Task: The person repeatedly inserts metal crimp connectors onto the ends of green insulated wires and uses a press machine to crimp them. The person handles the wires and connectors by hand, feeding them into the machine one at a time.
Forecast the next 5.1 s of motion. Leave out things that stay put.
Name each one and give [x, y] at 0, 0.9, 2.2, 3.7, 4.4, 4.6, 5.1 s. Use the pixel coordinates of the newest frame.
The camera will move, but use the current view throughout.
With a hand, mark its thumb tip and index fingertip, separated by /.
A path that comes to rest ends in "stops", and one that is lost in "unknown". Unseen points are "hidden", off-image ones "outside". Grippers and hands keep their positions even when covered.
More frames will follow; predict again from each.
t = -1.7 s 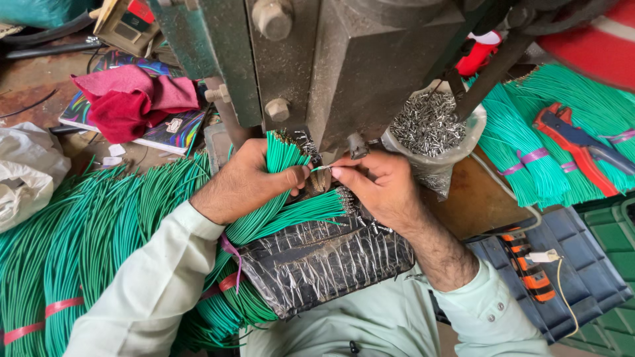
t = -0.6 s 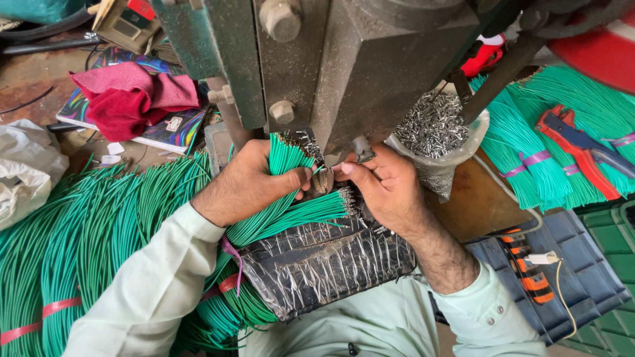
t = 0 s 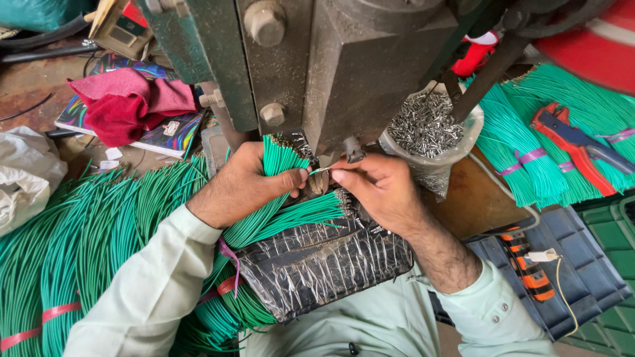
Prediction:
right hand: [339, 178]/[333, 170] [340, 168]/[336, 166] [362, 191]/[360, 185] [374, 202]/[370, 189] [336, 172]/[339, 174] [339, 169]/[336, 170] [383, 208]/[382, 197]

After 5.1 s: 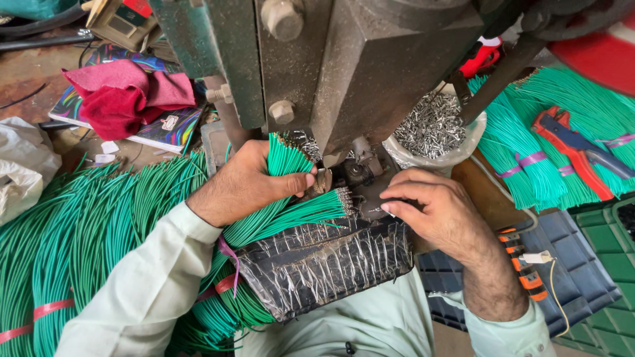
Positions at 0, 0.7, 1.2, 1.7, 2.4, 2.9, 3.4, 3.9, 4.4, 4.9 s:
right hand: [387, 208]/[385, 197] [346, 170]/[342, 164] [342, 171]/[341, 170] [376, 207]/[374, 200] [345, 165]/[339, 161] [339, 170]/[336, 166] [393, 211]/[386, 199] [362, 169]/[354, 161] [340, 166]/[338, 166] [406, 134]/[406, 122]

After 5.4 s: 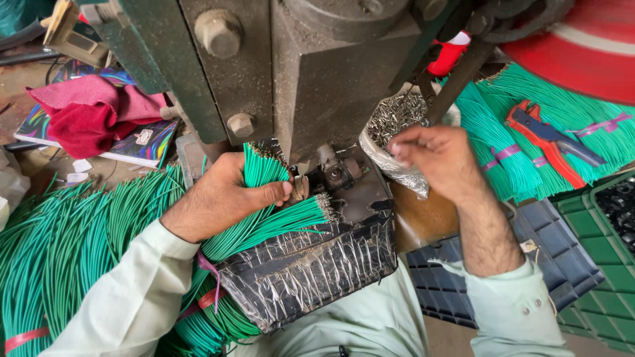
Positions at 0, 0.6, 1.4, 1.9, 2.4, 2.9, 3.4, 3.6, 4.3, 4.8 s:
right hand: [392, 148]/[388, 143] [364, 191]/[361, 183] [317, 180]/[320, 180] [340, 215]/[336, 206] [328, 181]/[321, 175] [316, 175]/[317, 176] [338, 235]/[339, 227] [345, 216]/[342, 208] [315, 180]/[316, 180] [337, 197]/[330, 188]

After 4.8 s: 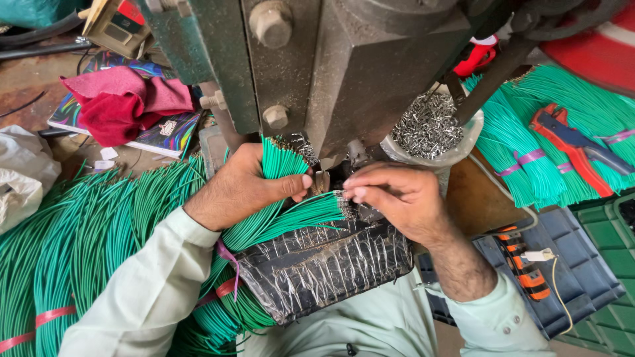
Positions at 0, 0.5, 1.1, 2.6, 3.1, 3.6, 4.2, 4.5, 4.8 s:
left hand: [307, 183]/[305, 189] [309, 181]/[308, 186] [306, 178]/[306, 183] [308, 177]/[305, 181] [308, 182]/[310, 180] [312, 193]/[312, 182] [300, 182]/[309, 173] [306, 181]/[310, 176] [310, 187]/[308, 186]
right hand: [359, 192]/[353, 183] [371, 176]/[368, 174] [339, 173]/[340, 172] [340, 170]/[339, 169] [371, 212]/[367, 205] [365, 170]/[363, 165] [341, 170]/[340, 170] [349, 186]/[342, 179] [382, 210]/[380, 201]

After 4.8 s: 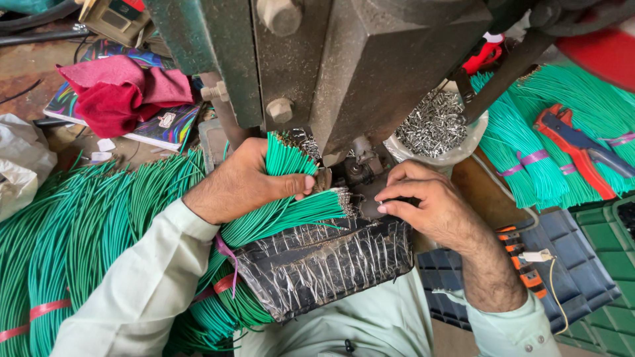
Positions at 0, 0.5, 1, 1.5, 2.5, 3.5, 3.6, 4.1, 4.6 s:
small handful of metal crimp connectors: hidden hidden hidden hidden hidden [388, 193] [383, 209] [377, 213] [377, 213]
right hand: [383, 208]/[381, 199] [350, 170]/[344, 165] [340, 168]/[339, 168] [375, 225]/[375, 217] [341, 170]/[338, 167] [395, 202]/[392, 194] [388, 220]/[384, 209] [393, 211]/[386, 193] [385, 176]/[380, 169]

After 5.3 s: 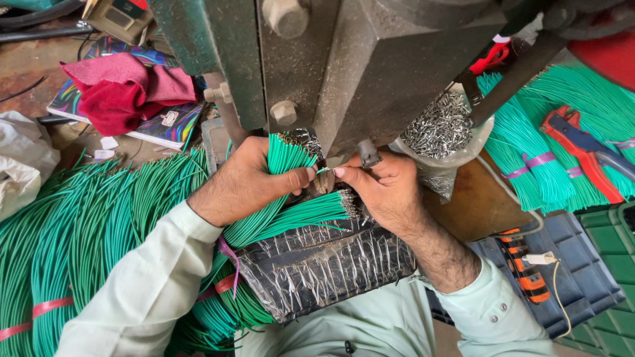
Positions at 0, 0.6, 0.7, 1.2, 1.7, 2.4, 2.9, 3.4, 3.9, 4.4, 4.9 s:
right hand: [343, 170]/[343, 171] [350, 185]/[346, 176] [373, 192]/[367, 183] [384, 177]/[379, 171] [342, 170]/[344, 170] [392, 207]/[390, 196] [355, 168]/[349, 164] [344, 166]/[344, 168] [385, 204]/[380, 194] [356, 170]/[349, 165] [344, 168]/[344, 169]

